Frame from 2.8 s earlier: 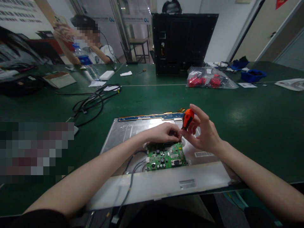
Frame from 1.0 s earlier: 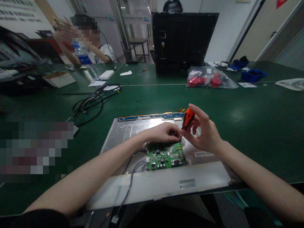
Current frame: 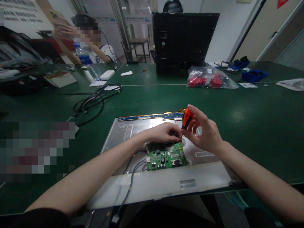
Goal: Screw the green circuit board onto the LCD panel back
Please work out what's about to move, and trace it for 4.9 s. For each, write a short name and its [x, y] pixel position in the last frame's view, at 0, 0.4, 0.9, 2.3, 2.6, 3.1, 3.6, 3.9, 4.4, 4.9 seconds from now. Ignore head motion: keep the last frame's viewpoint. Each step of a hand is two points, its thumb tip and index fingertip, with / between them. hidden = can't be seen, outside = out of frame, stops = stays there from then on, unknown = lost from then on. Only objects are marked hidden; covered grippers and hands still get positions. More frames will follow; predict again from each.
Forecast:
right hand: [183, 127]/[188, 104] [185, 127]/[189, 101] [182, 130]/[190, 102] [184, 128]/[190, 101] [185, 129]/[193, 99] [183, 128]/[189, 101] [186, 128]/[189, 102] [185, 127]/[190, 103] [183, 129]/[189, 108] [186, 129]/[188, 103]

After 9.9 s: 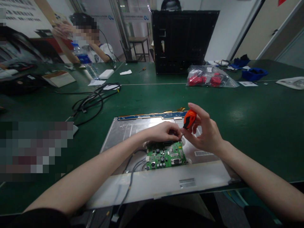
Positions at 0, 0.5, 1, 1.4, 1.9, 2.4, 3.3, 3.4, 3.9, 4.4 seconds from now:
right hand: [183, 128]/[186, 105] [184, 128]/[187, 104] [185, 129]/[186, 103] [186, 128]/[190, 100] [187, 128]/[194, 98] [182, 128]/[187, 104] [182, 128]/[187, 104] stops

